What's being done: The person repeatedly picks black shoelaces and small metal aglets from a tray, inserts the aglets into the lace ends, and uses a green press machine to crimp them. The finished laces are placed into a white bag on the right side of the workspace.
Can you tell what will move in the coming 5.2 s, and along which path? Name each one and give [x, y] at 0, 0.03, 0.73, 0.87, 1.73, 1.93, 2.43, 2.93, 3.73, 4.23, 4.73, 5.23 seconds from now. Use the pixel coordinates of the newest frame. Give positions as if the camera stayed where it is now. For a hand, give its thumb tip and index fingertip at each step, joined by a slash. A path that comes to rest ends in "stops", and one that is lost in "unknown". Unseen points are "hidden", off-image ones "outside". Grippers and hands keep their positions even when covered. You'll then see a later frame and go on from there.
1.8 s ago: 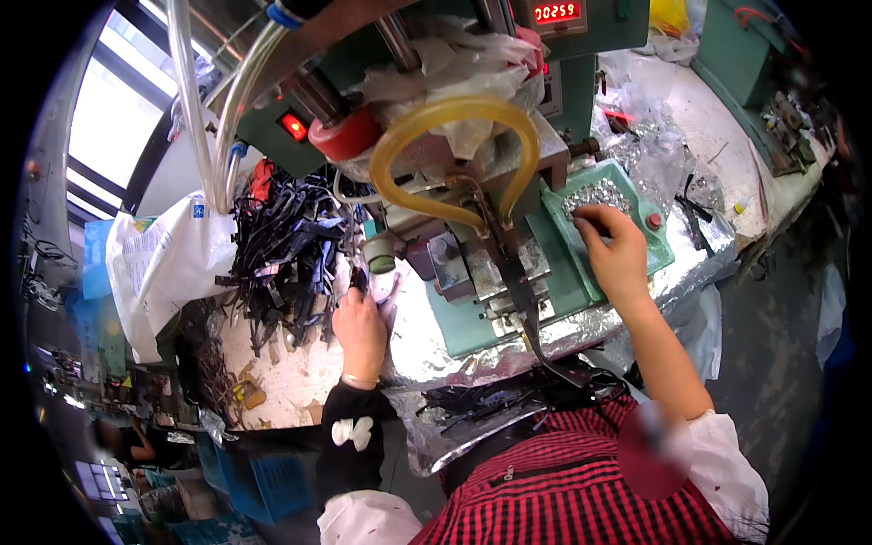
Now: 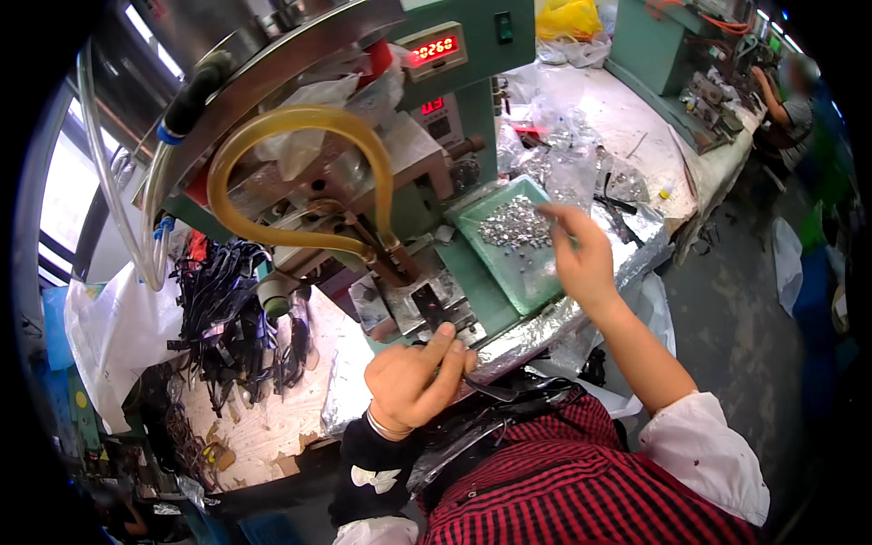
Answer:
black plastic strip: [444, 334] [448, 332] [451, 343] [451, 343] [451, 343] [464, 348] hidden hidden hidden hidden hidden hidden
black plastic strip: hidden hidden hidden hidden [306, 346] [272, 299] [301, 342] [307, 354] [307, 354] [307, 354] hidden hidden
heap of dark plastic strips: [232, 324] [232, 324] [232, 324] [232, 324] [232, 324] [232, 324] [232, 324] [232, 324] [232, 324] [232, 324] [232, 324] [259, 310]
left hand: [470, 348]/[462, 343] [470, 347]/[462, 342] [271, 338]/[268, 336] [307, 311]/[296, 320] [286, 347]/[299, 350] [281, 295]/[279, 287] [298, 346]/[287, 352] [267, 224]/[274, 239] [290, 278]/[290, 273] [298, 266]/[288, 266] [322, 218]/[319, 226] [203, 281]/[200, 294]
right hand: [556, 229]/[545, 213] [560, 215]/[550, 198] [534, 245]/[522, 234] [517, 246]/[512, 237] [445, 277]/[456, 231] [425, 290]/[439, 228] [540, 246]/[534, 220] [545, 252]/[536, 239] [549, 252]/[541, 244] [552, 251]/[547, 247] [572, 255]/[572, 244] [592, 258]/[593, 246]

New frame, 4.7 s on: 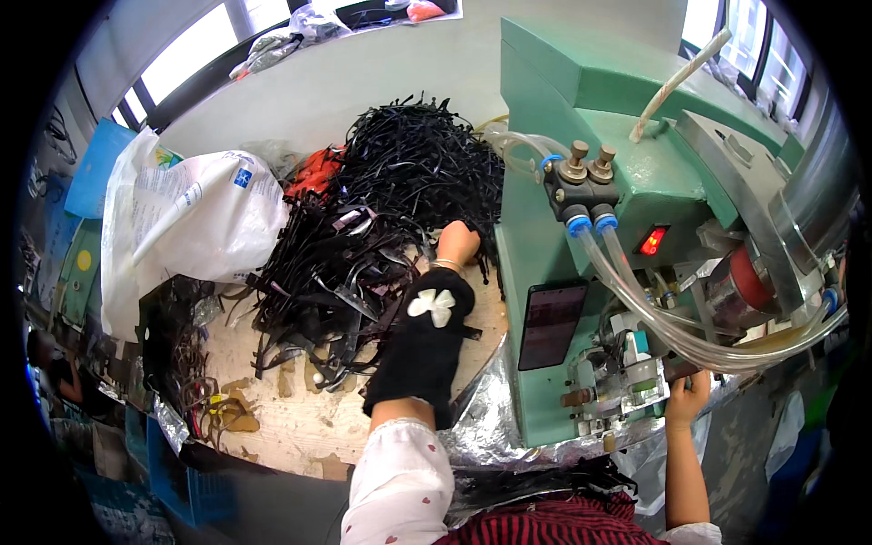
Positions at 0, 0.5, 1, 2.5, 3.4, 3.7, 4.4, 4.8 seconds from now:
heap of dark plastic strips: [334, 283] [359, 286] [390, 327] [399, 322] [407, 327] stops
left hand: [478, 233]/[467, 238] [311, 222]/[293, 232] [393, 292]/[368, 276] [332, 289]/[328, 283] [332, 259]/[321, 265] [322, 249]/[316, 241] [378, 222]/[389, 209] [389, 280]/[395, 266]
right hand: [682, 377]/[686, 368] [689, 384]/[693, 375] [689, 370]/[688, 367] [700, 375]/[705, 362] [693, 382]/[692, 379] [694, 379]/[695, 373] [690, 379]/[693, 365] [690, 388]/[692, 376]

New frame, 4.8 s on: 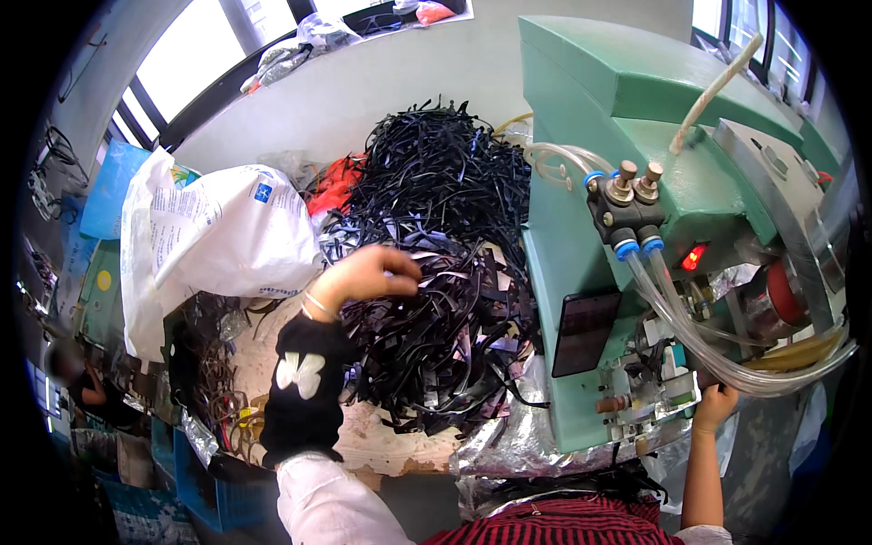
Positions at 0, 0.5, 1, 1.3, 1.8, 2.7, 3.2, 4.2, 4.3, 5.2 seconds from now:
open white sack: [681, 470] [681, 470] [681, 470] [681, 470] [681, 470] [681, 470] [681, 470] [692, 450] [694, 450] [711, 453]
left hand: [414, 292]/[419, 277] [429, 225]/[430, 218] [388, 239]/[398, 236] [379, 206]/[383, 206] outside [730, 530]/[718, 520] [441, 501]/[454, 501] [450, 536]/[433, 543] [444, 511]/[429, 525] [471, 477]/[472, 469]
right hand: [717, 380]/[719, 368] [715, 379]/[715, 370] [715, 377]/[718, 374] [712, 370]/[711, 364] [706, 368]/[702, 364] [697, 452]/[696, 445] [640, 493]/[643, 472] [619, 468]/[619, 465] [620, 463]/[616, 462] [638, 495]/[634, 484]

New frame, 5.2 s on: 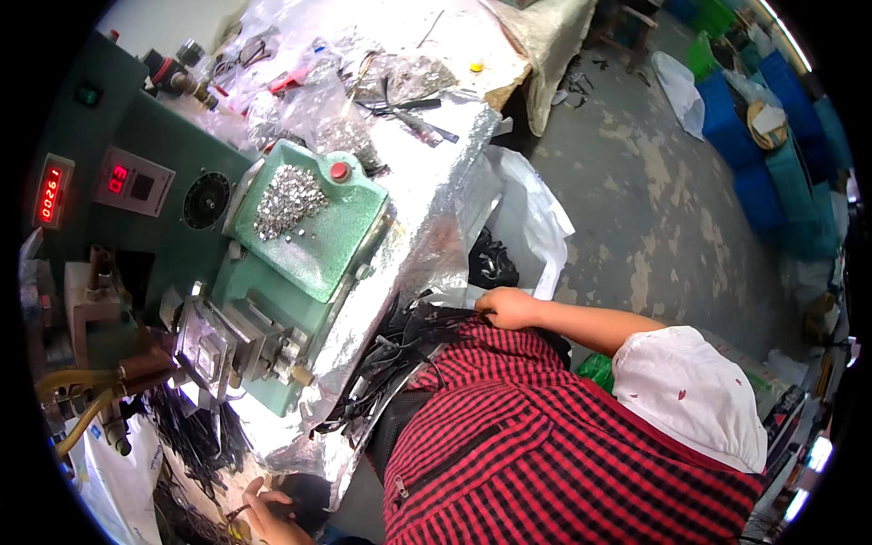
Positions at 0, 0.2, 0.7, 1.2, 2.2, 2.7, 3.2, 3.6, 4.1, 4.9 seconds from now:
black plastic strip: [248, 507] [255, 487] [253, 485] [219, 455] [249, 408] [253, 405] [253, 405] [253, 405] hidden hidden
black plastic strip: hidden hidden hidden hidden hidden hidden [198, 441] [222, 428] [141, 428] [283, 357]
open white sack: [518, 232] [520, 242] [519, 251] [435, 314] stops
left hand: [243, 490]/[255, 476] [247, 482]/[254, 470] [242, 484]/[248, 475] [256, 446]/[245, 452] [268, 382]/[247, 383] [214, 464]/[207, 461] [190, 438]/[185, 433] [193, 456]/[197, 446] [123, 443]/[122, 432] [267, 378]/[251, 387]
right hand: [488, 323]/[477, 314] [510, 311]/[494, 302] [515, 331]/[524, 326] [447, 366]/[436, 320] [317, 222]/[313, 212] [287, 228]/[282, 219] [372, 243]/[360, 234] [213, 325]/[193, 287] [200, 350]/[178, 301] [293, 169]/[272, 152]

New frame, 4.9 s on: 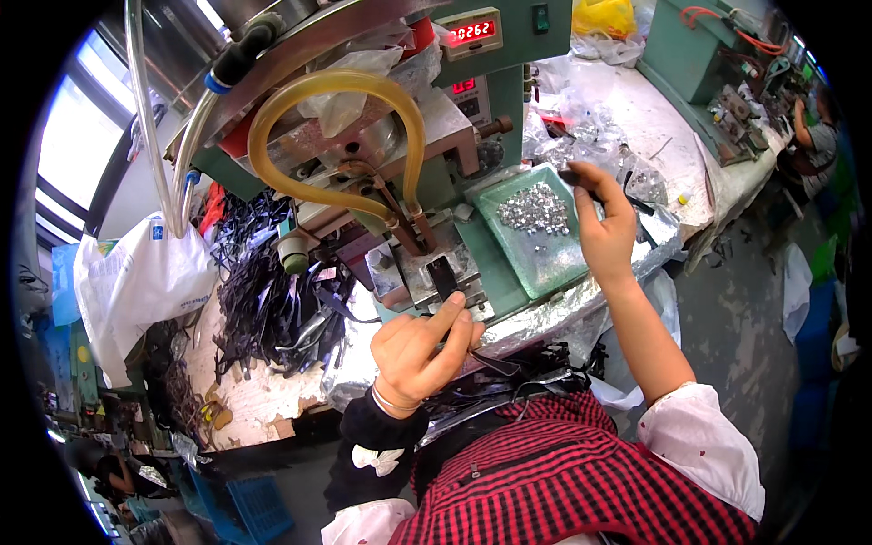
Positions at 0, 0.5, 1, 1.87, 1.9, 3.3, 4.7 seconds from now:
black plastic strip: [458, 316] [471, 302] [467, 320] [457, 311] [456, 308] hidden hidden
black plastic strip: hidden hidden hidden [303, 336] [303, 323] [468, 327] hidden
left hand: [470, 320]/[469, 316] [461, 360]/[460, 340] [298, 347]/[290, 340] [291, 324]/[293, 318] [287, 310]/[291, 303] [309, 380]/[309, 373] [357, 311]/[352, 298]
right hand: [573, 194]/[566, 172] [546, 246]/[551, 242] [518, 232]/[516, 226] [446, 256]/[458, 208] [443, 259]/[455, 208] [546, 228]/[546, 219] [464, 289]/[455, 220]

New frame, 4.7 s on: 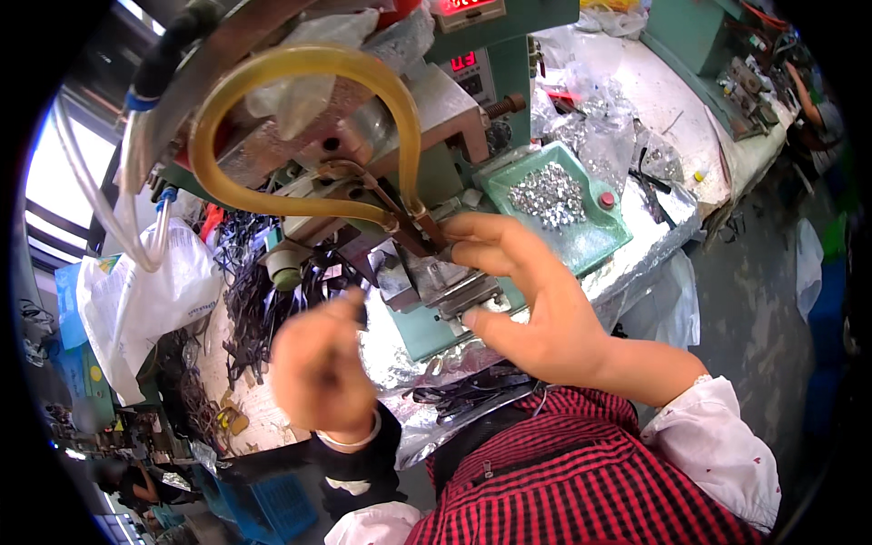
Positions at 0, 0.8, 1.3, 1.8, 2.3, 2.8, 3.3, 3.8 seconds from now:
black plastic strip: [347, 327] [464, 320] [485, 329] [485, 329] [479, 319] hidden hidden hidden
black plastic strip: hidden hidden hidden hidden hidden [455, 303] [466, 307] [471, 322]
left hand: [361, 324]/[355, 311] [478, 334]/[483, 324] [281, 308]/[272, 308] [324, 318]/[322, 297] [330, 312]/[345, 297] [459, 353]/[450, 355] [486, 347]/[482, 358] [488, 371]/[483, 359]
right hand: [478, 290]/[464, 215] [572, 235]/[579, 229] [548, 211]/[542, 202] [573, 251]/[571, 238] [457, 256]/[464, 196] [565, 239]/[552, 221] [578, 197]/[571, 172] [560, 246]/[564, 239]

